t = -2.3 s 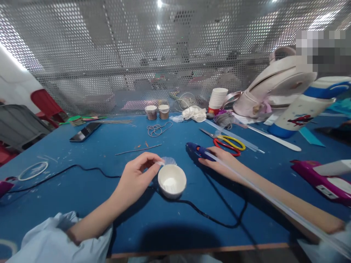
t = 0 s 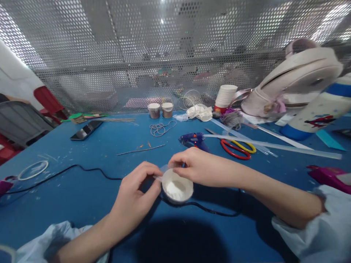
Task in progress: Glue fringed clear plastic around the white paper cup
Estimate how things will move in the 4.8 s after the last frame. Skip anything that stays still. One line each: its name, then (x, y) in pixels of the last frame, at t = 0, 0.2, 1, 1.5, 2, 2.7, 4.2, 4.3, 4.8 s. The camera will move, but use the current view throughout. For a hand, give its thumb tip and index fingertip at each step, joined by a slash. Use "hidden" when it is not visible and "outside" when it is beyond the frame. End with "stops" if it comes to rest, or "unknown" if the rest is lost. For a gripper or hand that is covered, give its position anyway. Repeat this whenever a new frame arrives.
white paper cup: (178, 186) (179, 187) (179, 188) (176, 190) (174, 192) (169, 185) (166, 180) (166, 181) (153, 159)
fringed clear plastic strip: (164, 170) (164, 170) (164, 171) (161, 170) (161, 170) (160, 165) (172, 160) (172, 160) (157, 143)
left hand: (158, 178)/(163, 179) (157, 178)/(162, 179) (157, 178)/(162, 181) (159, 180)/(160, 180) (157, 179)/(159, 175) (155, 173)/(159, 162) (157, 178)/(164, 161) (156, 200)/(165, 160) (157, 172)/(153, 150)
right hand: (178, 170)/(171, 177) (177, 169)/(171, 176) (174, 174)/(172, 177) (172, 169)/(172, 175) (172, 176)/(174, 179) (165, 173)/(164, 168) (193, 144)/(195, 142) (192, 144)/(193, 142) (185, 145)/(185, 148)

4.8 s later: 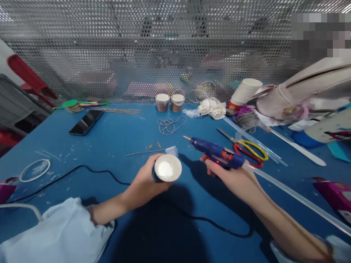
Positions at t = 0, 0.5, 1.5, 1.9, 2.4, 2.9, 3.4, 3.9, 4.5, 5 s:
blue hot glue gun: (217, 153) (214, 159) (213, 155) (215, 169) (194, 170) (182, 177) (180, 175) (179, 177) stops
fringed clear plastic strip: (172, 151) (167, 147) (167, 147) (167, 147) (168, 145) (167, 147) stops
thin gray string piece: (148, 152) (151, 151) (156, 192) (159, 218) stops
left hand: (172, 182)/(166, 157) (144, 155)/(152, 149) (150, 216)/(159, 208) (154, 152)/(157, 151) (160, 158)/(169, 153) (161, 164)/(170, 154) (162, 166)/(171, 155) (163, 168)/(172, 156) stops
right hand: (206, 159)/(203, 159) (203, 163)/(202, 163) (204, 158)/(205, 160) (201, 170)/(198, 168) (194, 176)/(188, 173) (192, 178)/(189, 181) (193, 173)/(191, 179) (194, 174)/(190, 181) (192, 175)/(191, 182) (196, 176)/(192, 182)

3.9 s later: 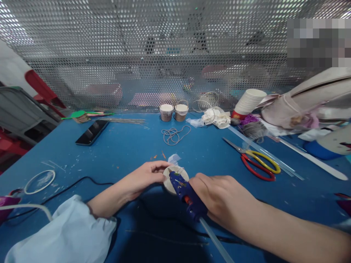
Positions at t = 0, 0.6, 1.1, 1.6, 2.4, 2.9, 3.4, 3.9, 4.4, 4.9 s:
blue hot glue gun: (187, 194) (188, 198) (189, 198) (195, 200) (193, 200) (237, 174) (201, 152) (206, 152) stops
fringed clear plastic strip: (174, 159) (174, 160) (174, 160) (174, 162) (176, 163) (173, 162) (175, 164) (171, 166) (172, 167) (173, 167)
left hand: (168, 181)/(178, 168) (169, 182)/(178, 169) (170, 182)/(179, 168) (171, 183)/(179, 170) (172, 183)/(177, 171) (167, 168)/(168, 162) (170, 164)/(182, 160) (172, 169)/(172, 168) (172, 168)/(172, 167) (169, 168)/(168, 172)
right hand: (202, 189)/(198, 197) (200, 190)/(199, 198) (204, 192)/(200, 198) (206, 197)/(202, 199) (202, 192)/(202, 198) (216, 174)/(218, 176) (196, 155)/(194, 150) (213, 170)/(221, 172) (185, 169)/(178, 170) (185, 172)/(178, 174)

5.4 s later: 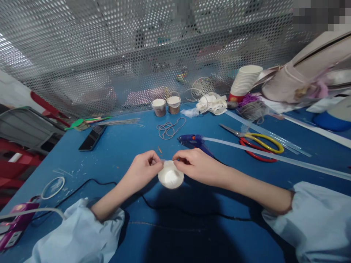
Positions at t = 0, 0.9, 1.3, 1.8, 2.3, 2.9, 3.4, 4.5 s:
blue hot glue gun: (192, 141) (192, 141) (192, 141) (192, 141) (192, 141) (192, 141) (192, 141) (221, 179)
left hand: (160, 164)/(159, 167) (161, 164)/(161, 169) (161, 167)/(162, 169) (161, 167)/(164, 167) (161, 164)/(163, 165) (163, 162)/(162, 165) (164, 156)/(170, 165) (170, 162)/(177, 160)
right hand: (176, 162)/(172, 166) (171, 162)/(173, 167) (172, 166)/(173, 168) (168, 163)/(171, 167) (174, 167)/(174, 169) (174, 163)/(175, 172) (206, 161)/(215, 169) (204, 183)/(207, 184)

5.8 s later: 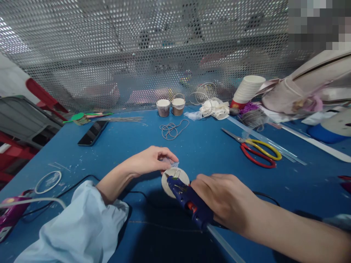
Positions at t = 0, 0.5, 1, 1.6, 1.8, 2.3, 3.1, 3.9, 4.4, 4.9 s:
blue hot glue gun: (189, 200) (190, 199) (191, 204) (193, 202) (194, 201) (233, 165) (206, 158) (195, 160) (202, 143) (205, 144)
fringed clear plastic strip: (172, 164) (172, 163) (173, 165) (174, 167) (174, 167) (174, 166) (168, 169) (166, 171) (167, 170) (167, 173)
left hand: (174, 168)/(178, 164) (175, 167)/(178, 163) (174, 169)/(179, 165) (175, 169)/(179, 164) (176, 168)/(179, 164) (175, 164)/(178, 165) (166, 172)/(166, 172) (166, 173)/(165, 174) (165, 172)/(162, 179) (166, 177)/(163, 184)
right hand: (204, 188)/(203, 198) (204, 187)/(204, 199) (197, 193)/(202, 200) (204, 186)/(206, 198) (209, 190)/(206, 201) (209, 166)/(215, 169) (212, 165)/(215, 160) (196, 166)/(188, 158) (202, 144)/(197, 144) (209, 154)/(214, 155)

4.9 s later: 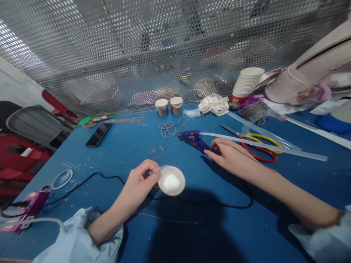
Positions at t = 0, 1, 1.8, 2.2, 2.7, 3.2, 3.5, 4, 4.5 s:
right hand: (206, 150)/(211, 150) (171, 169)/(168, 174) (169, 168)/(170, 173) (170, 168)/(173, 170) (169, 175)/(172, 172) (169, 174)/(169, 171) (179, 159)/(183, 160) (201, 149)/(208, 148) (194, 143)/(191, 142)

